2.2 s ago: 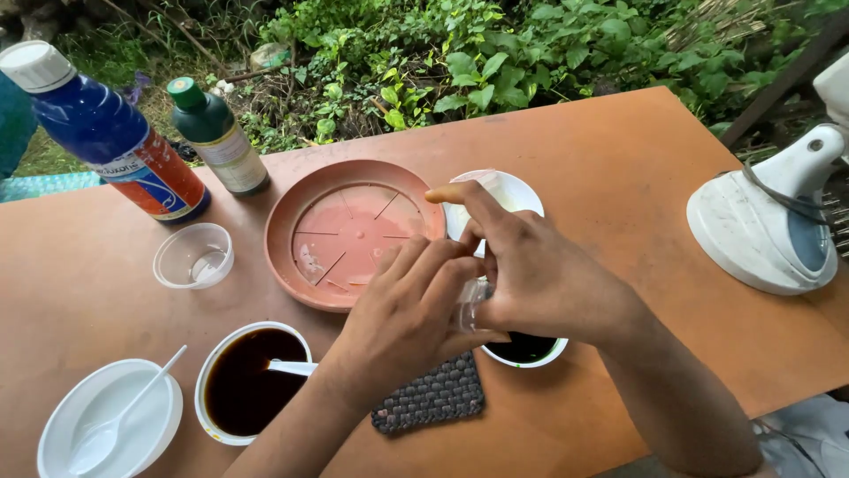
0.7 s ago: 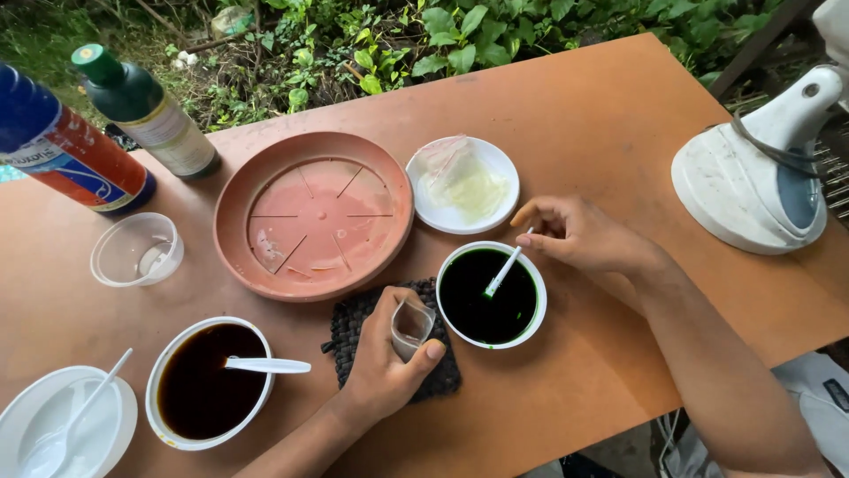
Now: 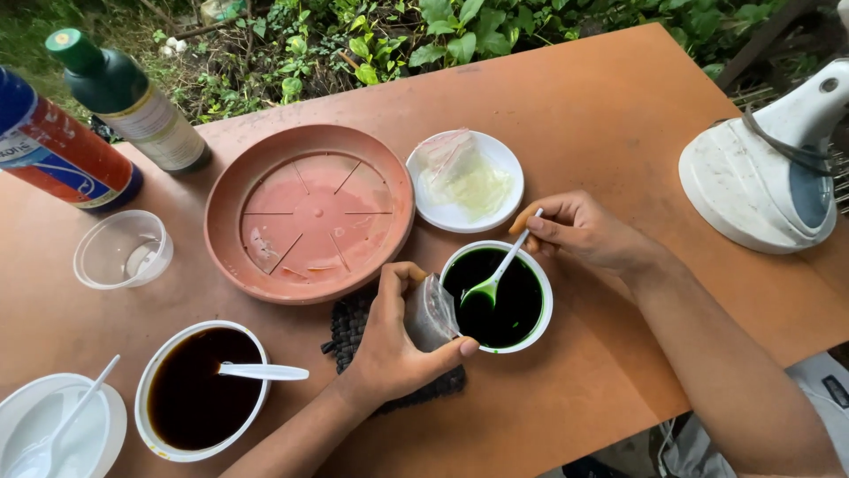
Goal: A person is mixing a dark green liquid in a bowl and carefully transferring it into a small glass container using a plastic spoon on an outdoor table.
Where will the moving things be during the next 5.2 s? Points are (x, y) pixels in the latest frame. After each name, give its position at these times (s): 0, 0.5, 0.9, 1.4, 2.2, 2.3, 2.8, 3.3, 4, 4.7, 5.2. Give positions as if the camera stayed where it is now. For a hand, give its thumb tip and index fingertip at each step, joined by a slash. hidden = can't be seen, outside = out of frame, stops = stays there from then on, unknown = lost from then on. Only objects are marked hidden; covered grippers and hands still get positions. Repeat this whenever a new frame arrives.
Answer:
small clear plastic pouch: (432, 315) (431, 318) (434, 331) (428, 334) (435, 326) (437, 328) (438, 335) (435, 338) (443, 338) (431, 324) (423, 324)
white plastic spoon with green stains: (503, 267) (508, 262) (506, 272) (511, 273) (518, 254) (518, 256) (501, 285) (445, 314) (466, 312) (519, 236) (499, 240)
left hand: (472, 340)/(424, 289) (472, 342)/(427, 290) (473, 352)/(432, 312) (469, 365)/(429, 308) (479, 345)/(434, 308) (482, 347)/(435, 308) (491, 357)/(436, 311) (482, 356)/(433, 309) (487, 352)/(446, 311) (473, 340)/(433, 306) (465, 337)/(427, 303)
right hand: (527, 223)/(515, 235) (539, 202)/(528, 222) (531, 211)/(525, 233) (529, 213)/(524, 236) (565, 188)/(552, 211) (568, 191)/(552, 213) (556, 230)/(538, 245) (457, 311)/(448, 306) (513, 302)/(511, 314) (559, 197)/(568, 211) (522, 206)/(533, 215)

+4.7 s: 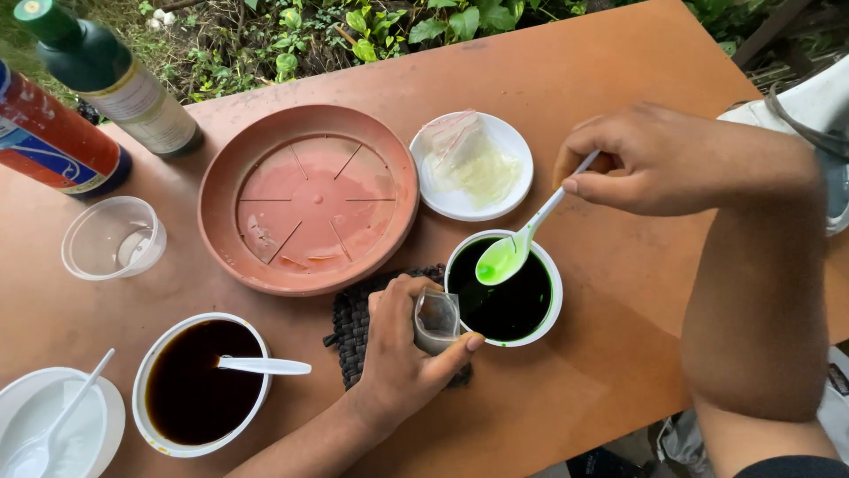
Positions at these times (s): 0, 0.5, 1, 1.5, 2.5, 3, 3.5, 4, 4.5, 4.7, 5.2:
white plastic spoon with green stains: (529, 228) (508, 231) (499, 240) (497, 255) (511, 247) (510, 235) (484, 267) (473, 284) (487, 261) (516, 225) (505, 235)
right hand: (574, 187)/(583, 202) (533, 196)/(544, 205) (513, 211)/(525, 219) (510, 222)/(524, 233) (523, 214)/(538, 225) (538, 201)/(551, 213) (523, 238)/(524, 238) (508, 256)/(514, 256) (529, 232)/(523, 228) (563, 196)/(559, 192) (523, 205)/(534, 218)

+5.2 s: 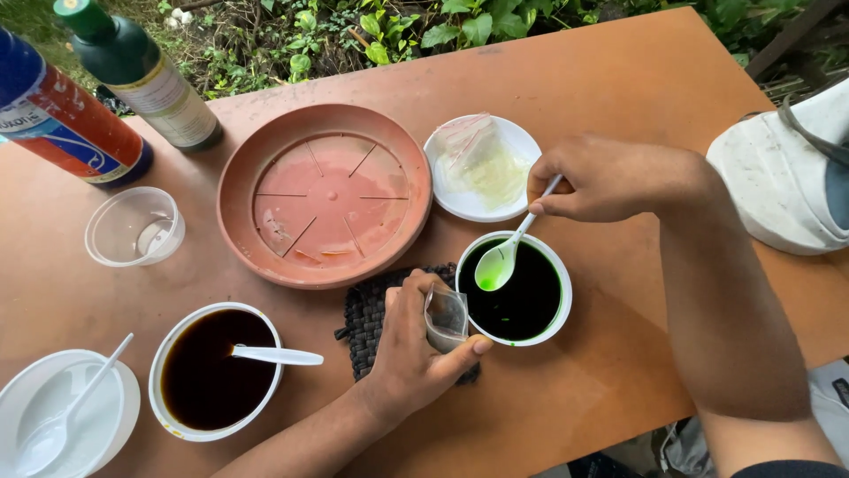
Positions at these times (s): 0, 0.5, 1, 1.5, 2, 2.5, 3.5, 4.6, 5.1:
white plastic spoon with green stains: (517, 235) (510, 253) (512, 262) (512, 270) (516, 268) (529, 234) (498, 261) (511, 256) (513, 269)
right hand: (536, 206)/(547, 219) (525, 220)/(529, 235) (523, 231)/(532, 246) (524, 241)/(529, 253) (526, 236)/(536, 250) (558, 198)/(563, 215) (538, 237)/(531, 235) (528, 224)/(533, 239) (525, 240)/(530, 253)

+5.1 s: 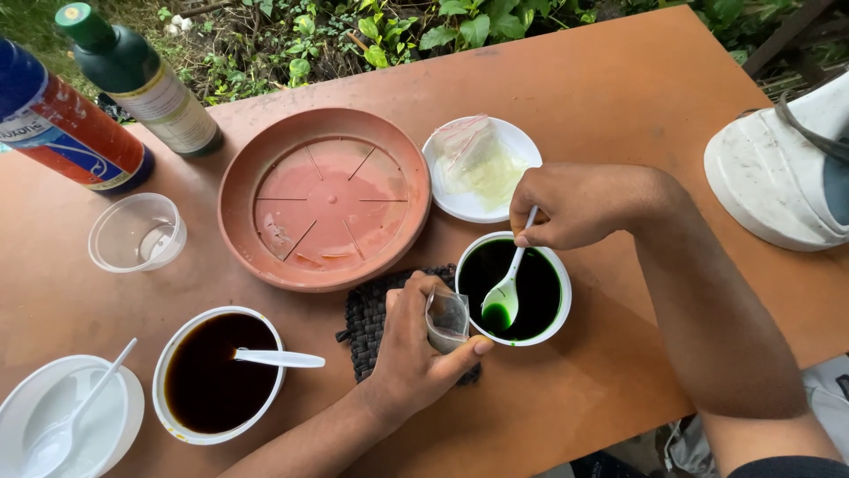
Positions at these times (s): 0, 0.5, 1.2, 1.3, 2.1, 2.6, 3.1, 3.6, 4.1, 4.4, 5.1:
white plastic spoon with green stains: (513, 268) (518, 272) (529, 239) (529, 237) (488, 268) (486, 282) (536, 234) (515, 249) (517, 254) (524, 245) (504, 249)
right hand: (525, 239)/(530, 252) (527, 244)/(533, 255) (552, 204)/(566, 219) (556, 200)/(568, 216) (526, 244)/(527, 247) (518, 259)/(528, 263) (567, 199)/(581, 209) (527, 216)/(537, 231) (527, 221)/(538, 237) (539, 210)/(552, 224) (539, 214)/(544, 225)

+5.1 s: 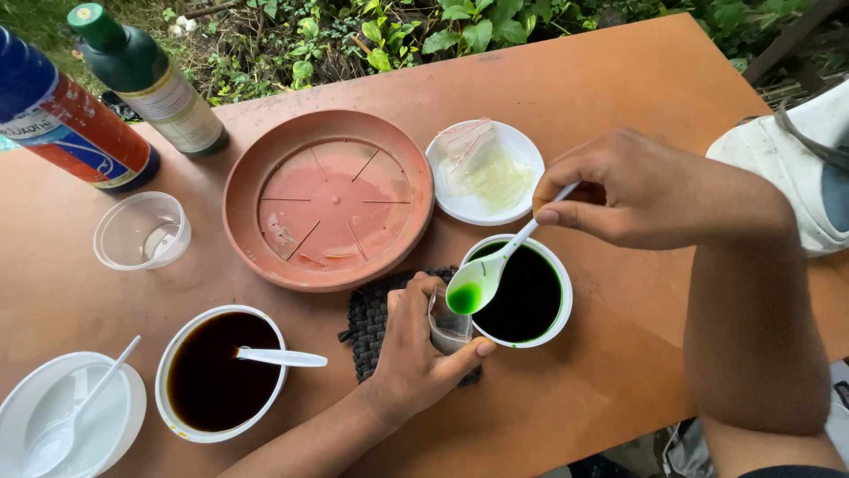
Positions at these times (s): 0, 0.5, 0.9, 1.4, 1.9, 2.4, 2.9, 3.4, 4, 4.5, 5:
small clear plastic pouch: (448, 324) (449, 327) (448, 322) (449, 322) (448, 323) (448, 324) (450, 323) (450, 329) (450, 329) (442, 310) (399, 307)
white plastic spoon with green stains: (505, 252) (488, 283) (515, 247) (523, 239) (511, 256) (517, 259) (527, 241) (502, 262) (494, 268) (481, 280) (538, 259)
left hand: (491, 344)/(446, 303) (492, 344)/(448, 305) (491, 344)/(448, 303) (491, 347)/(448, 302) (491, 348)/(447, 303) (491, 347)/(447, 303) (493, 346)/(449, 306) (492, 346)/(445, 307) (493, 348)/(445, 307) (486, 328)/(439, 292) (440, 314)/(403, 296)
right hand: (541, 218)/(545, 229) (525, 260)/(532, 262) (558, 223)/(565, 225) (540, 210)/(556, 219) (520, 229)/(539, 237) (528, 228)/(546, 238) (555, 203)/(579, 219) (542, 232)/(548, 238) (539, 241)/(549, 243) (513, 262)/(526, 266) (571, 241)/(582, 245)

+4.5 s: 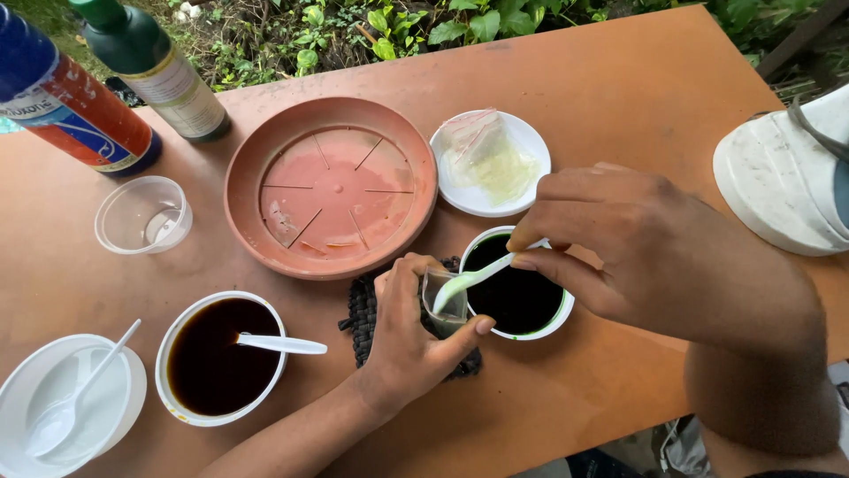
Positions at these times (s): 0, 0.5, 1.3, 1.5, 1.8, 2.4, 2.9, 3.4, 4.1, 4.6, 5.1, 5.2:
small clear plastic pouch: (444, 303) (401, 298) (428, 286) (435, 280) (445, 290) (442, 283) (442, 290) stops
white plastic spoon with green stains: (486, 272) (543, 252) (520, 263) (524, 259) (531, 265) (527, 256) (534, 248) (525, 253) (532, 247) (544, 240) (529, 246) (529, 247)
left hand: (489, 321)/(442, 284) (443, 306)/(405, 287) (470, 304)/(434, 261) (477, 299)/(440, 251) (488, 314)/(450, 253) (481, 308)/(450, 254) (481, 315)/(452, 257) (482, 318)/(451, 258) (482, 320)/(452, 260) (485, 323)/(452, 260) stops
right hand: (518, 254)/(532, 258) (577, 235)/(587, 239) (545, 245)/(537, 245) (543, 235)/(542, 239) (538, 219)/(541, 233) (538, 210)/(537, 227) (548, 194)/(544, 216) (535, 205)/(532, 224) (545, 193)/(543, 216) (584, 172)/(572, 201) (579, 197)/(565, 221) (578, 205)/(562, 224)

